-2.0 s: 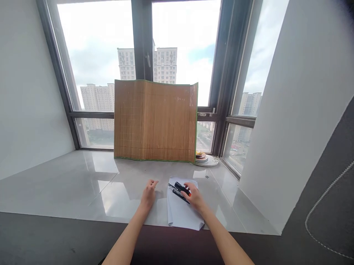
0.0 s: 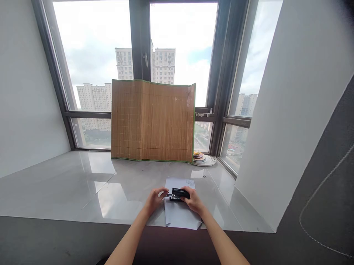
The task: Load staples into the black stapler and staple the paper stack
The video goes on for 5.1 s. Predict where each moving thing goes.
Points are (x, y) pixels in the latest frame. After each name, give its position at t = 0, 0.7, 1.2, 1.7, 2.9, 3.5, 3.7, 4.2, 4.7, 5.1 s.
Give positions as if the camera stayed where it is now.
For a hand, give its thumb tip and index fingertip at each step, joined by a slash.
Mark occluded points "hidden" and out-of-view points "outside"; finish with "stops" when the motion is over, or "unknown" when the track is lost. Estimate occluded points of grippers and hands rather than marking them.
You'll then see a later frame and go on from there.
black stapler with orange button: (179, 194) (179, 195) (180, 194) (183, 191) (201, 181) (203, 184) (202, 181) (202, 185) (202, 181) (202, 181)
left hand: (168, 192)/(170, 193) (169, 196)/(171, 197) (170, 195)/(170, 197) (168, 192)/(169, 193) (169, 196)/(171, 188) (167, 191)/(170, 189) (175, 186)/(178, 184) (178, 175)/(179, 178) (178, 175)/(180, 178) (185, 180)/(187, 178)
right hand: (182, 198)/(179, 192) (182, 198)/(179, 192) (182, 198)/(180, 192) (184, 195)/(183, 189) (201, 182)/(203, 179) (201, 183)/(201, 177) (201, 183)/(199, 177) (202, 183)/(198, 178) (201, 182)/(198, 177) (199, 180)/(196, 174)

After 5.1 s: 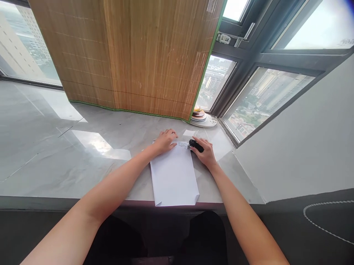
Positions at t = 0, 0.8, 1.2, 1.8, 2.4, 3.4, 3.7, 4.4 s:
black stapler with orange button: (196, 146) (192, 147) (192, 147) (192, 147) (191, 146) (193, 145) (178, 159) (206, 161)
left hand: (176, 144)/(178, 141) (183, 160)/(191, 154) (183, 160)/(191, 154) unknown
right hand: (193, 146)/(191, 138) (194, 145)/(188, 140) (193, 145)/(187, 141) (193, 145)/(186, 141) (192, 148)/(184, 143) (190, 148)/(193, 143) (179, 160)/(179, 156) (193, 146)/(197, 152)

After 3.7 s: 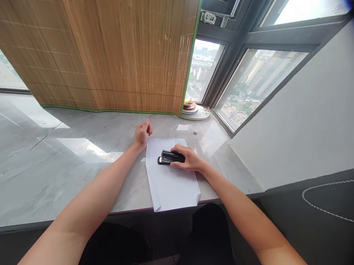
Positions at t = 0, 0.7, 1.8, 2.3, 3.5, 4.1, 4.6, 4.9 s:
black stapler with orange button: (171, 158) (201, 156) (201, 156) (201, 156) (201, 156) (198, 155) (126, 157) (115, 157)
white paper stack: (172, 173) (172, 173) (172, 173) (172, 173) (199, 168) (198, 165) (127, 171) (115, 172)
left hand: (147, 117)/(148, 133) (139, 116)/(139, 128) (141, 118)/(141, 128) (141, 117)/(141, 129) (141, 120)/(140, 131) (91, 148)/(82, 142) (79, 149)/(70, 146) (77, 149)/(70, 146)
right hand: (172, 160)/(172, 154) (186, 141)/(191, 148) (223, 129)/(229, 141) (205, 139)/(214, 145) (192, 140)/(191, 132) (192, 139)/(190, 132) (131, 139)/(132, 131) (118, 139)/(119, 130)

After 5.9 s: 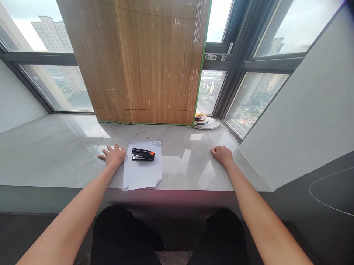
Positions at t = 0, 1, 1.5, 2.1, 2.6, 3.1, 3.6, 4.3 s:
black stapler with orange button: (143, 155) (143, 154) (174, 154) (187, 154) stops
white paper stack: (143, 165) (145, 165) (176, 164) (188, 164) stops
left hand: (121, 148)/(116, 147) (121, 149)/(117, 147) (121, 149)/(117, 148) (121, 148)/(117, 148) (123, 146)/(126, 144) (173, 145)/(176, 145) (168, 141)/(172, 142) (163, 138)/(169, 137)
right hand: (213, 149)/(215, 156) (144, 158)/(147, 156) (174, 158)/(175, 155) (207, 142)/(206, 149) (199, 147)/(201, 151) (201, 152)/(199, 155) (199, 155)/(204, 157) (188, 155)/(186, 148)

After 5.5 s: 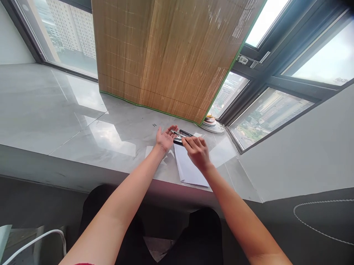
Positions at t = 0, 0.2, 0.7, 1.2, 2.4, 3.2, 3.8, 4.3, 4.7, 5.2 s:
black stapler with orange button: (185, 138) (182, 139) (195, 149) hidden (191, 154) (191, 154) (191, 154) (191, 154) (191, 154) (188, 152)
strip of silver staples: hidden (168, 137) (164, 135) (169, 135) hidden (217, 142) stops
strip of silver staples: (154, 125) (154, 125) (154, 125) (154, 125) (154, 125) (155, 125) (156, 125) (170, 131) (183, 137) hidden
left hand: (160, 125)/(174, 126) (161, 124)/(174, 126) (157, 124)/(170, 123) (162, 122)/(176, 121) (169, 127)/(173, 126) (163, 126)/(163, 126) (160, 125)/(160, 125) (179, 132)/(179, 131) (185, 138)/(185, 135) (182, 133)/(185, 133)
right hand: (186, 144)/(178, 139) (183, 146)/(176, 141) (193, 150)/(194, 147) (176, 137)/(174, 136) (219, 143)/(219, 143) (220, 143)/(219, 143) (220, 143)/(219, 144) (200, 149)/(197, 146) (194, 159)/(191, 144) (191, 153)/(186, 140)

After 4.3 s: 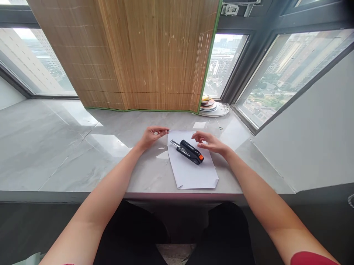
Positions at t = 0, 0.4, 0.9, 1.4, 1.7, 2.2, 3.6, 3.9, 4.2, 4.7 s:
black stapler with orange button: (190, 152) (189, 152) (185, 150) (185, 148) (185, 148) (185, 149) (182, 151) (197, 132) (208, 129) (198, 138)
white paper stack: (191, 160) (191, 160) (191, 160) (191, 160) (191, 160) (191, 160) (191, 160) (187, 159) (181, 156) (182, 170)
strip of silver staples: (159, 131) (174, 135) hidden hidden hidden hidden hidden hidden hidden hidden
left hand: (167, 132)/(167, 130) (176, 137)/(175, 133) (171, 131)/(177, 129) (174, 140)/(176, 140) (174, 142)/(175, 142) (173, 142)/(175, 143) (171, 137)/(170, 133) (169, 138)/(171, 133) (165, 131)/(167, 130) (176, 142)/(179, 137)
right hand: (196, 145)/(193, 141) (191, 159)/(184, 142) (187, 152)/(178, 139) (186, 150)/(179, 137) (186, 150)/(179, 137) (186, 150)/(178, 137) (184, 152)/(174, 143) (200, 132)/(194, 123) (211, 128)/(205, 121) (193, 136)/(190, 133)

